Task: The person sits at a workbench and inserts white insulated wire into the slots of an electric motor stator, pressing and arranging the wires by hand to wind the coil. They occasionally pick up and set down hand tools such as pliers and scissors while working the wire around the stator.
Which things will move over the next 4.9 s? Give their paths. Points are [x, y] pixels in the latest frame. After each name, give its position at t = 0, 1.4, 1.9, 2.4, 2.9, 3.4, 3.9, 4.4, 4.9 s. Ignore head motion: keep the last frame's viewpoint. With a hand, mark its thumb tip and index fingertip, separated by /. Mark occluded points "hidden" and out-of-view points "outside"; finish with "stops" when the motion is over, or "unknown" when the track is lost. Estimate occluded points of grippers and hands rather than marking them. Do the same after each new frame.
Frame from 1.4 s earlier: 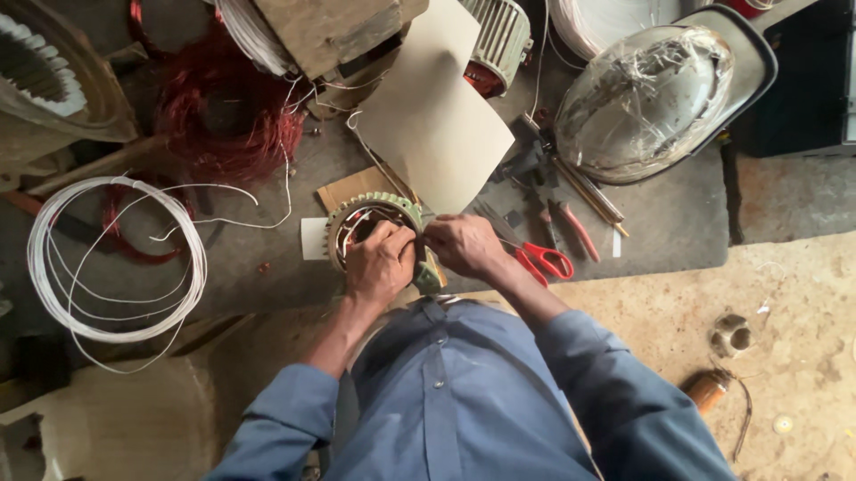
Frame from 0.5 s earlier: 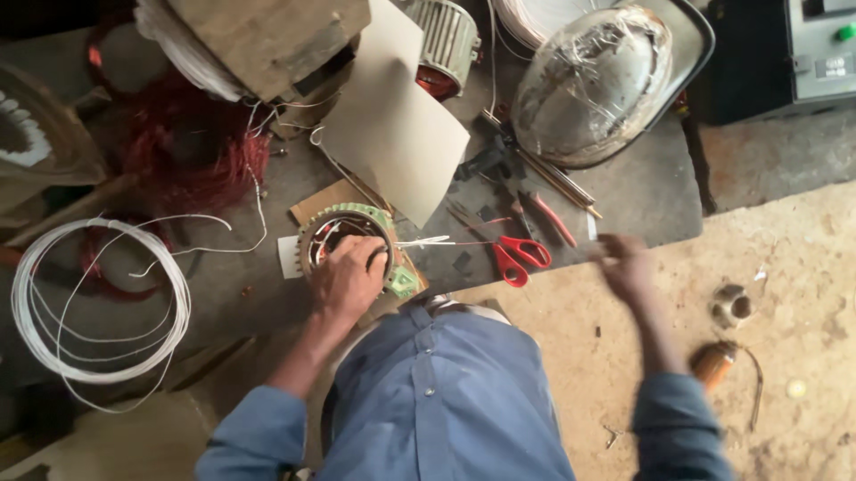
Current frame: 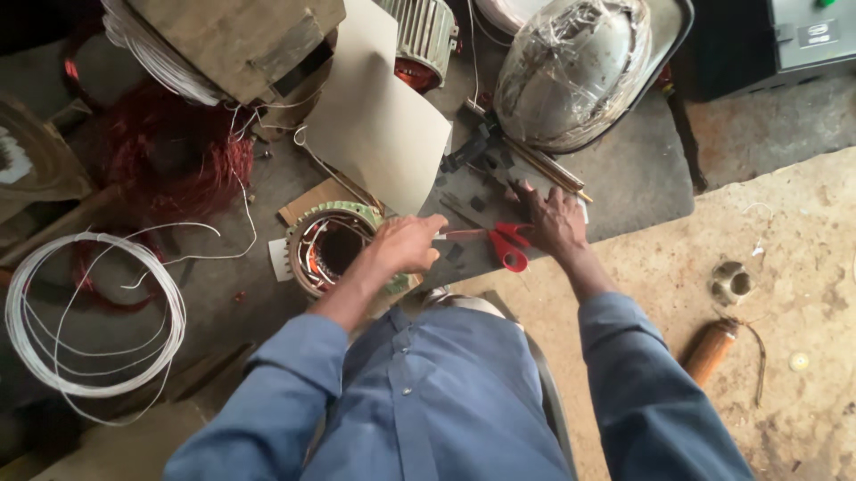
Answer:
red-handled pliers: [540, 203] [480, 263] [469, 257] [512, 232] [545, 210] stops
bunch of short white lead wires: [431, 237] hidden hidden hidden [416, 237] [406, 241] [389, 241] [388, 233] [410, 229]
left hand: [437, 249]/[446, 217] [451, 230]/[453, 227] [454, 228]/[452, 222] [458, 218]/[454, 208] [352, 248]/[352, 234] [377, 252]/[373, 240] [382, 255]/[378, 247] [378, 228]/[371, 236] [371, 226]/[366, 233]
right hand: [507, 231]/[517, 170] [477, 297]/[468, 286] [457, 282]/[461, 290] [492, 248]/[508, 216] [472, 242]/[480, 203] [426, 242]/[417, 232] [397, 238]/[395, 237] [384, 233]/[395, 224] [394, 229]/[404, 217]

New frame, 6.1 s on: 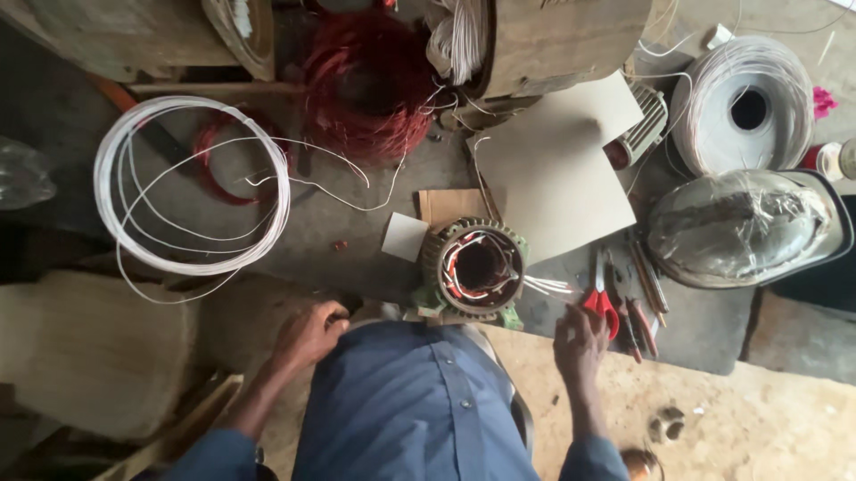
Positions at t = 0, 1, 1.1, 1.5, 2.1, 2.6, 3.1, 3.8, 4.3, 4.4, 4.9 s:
left hand: [352, 318]/[350, 310] [356, 287]/[357, 277] [356, 287]/[356, 276] [352, 289]/[354, 279] [428, 326]/[446, 315] [345, 318]/[357, 317] [370, 319]/[378, 313] [439, 341]/[441, 332] [460, 318]/[466, 307] [488, 302]/[499, 288] [402, 207]/[400, 198]
right hand: [558, 307]/[566, 289] [494, 396]/[496, 391] [495, 394]/[498, 389] [484, 409]/[490, 405] [490, 399]/[492, 395] [500, 407]/[504, 404] [520, 418]/[522, 413] [608, 386]/[604, 378] [614, 395]/[615, 388] [594, 420]/[590, 417] [597, 386]/[599, 380]

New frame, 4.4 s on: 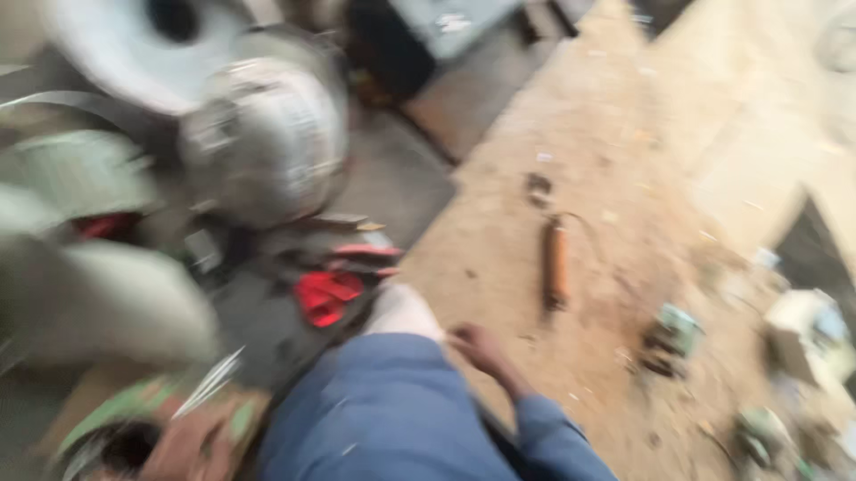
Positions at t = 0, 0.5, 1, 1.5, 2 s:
length of white cord: [4, 361] [4, 361] [10, 352] outside outside
left hand: [232, 416]/[221, 399] outside [27, 329]/outside [70, 431]/[55, 435] outside
right hand: [435, 333]/[438, 325] [415, 303]/[418, 292] [435, 249]/[435, 231] [418, 268]/[415, 242] [180, 448]/[122, 447]

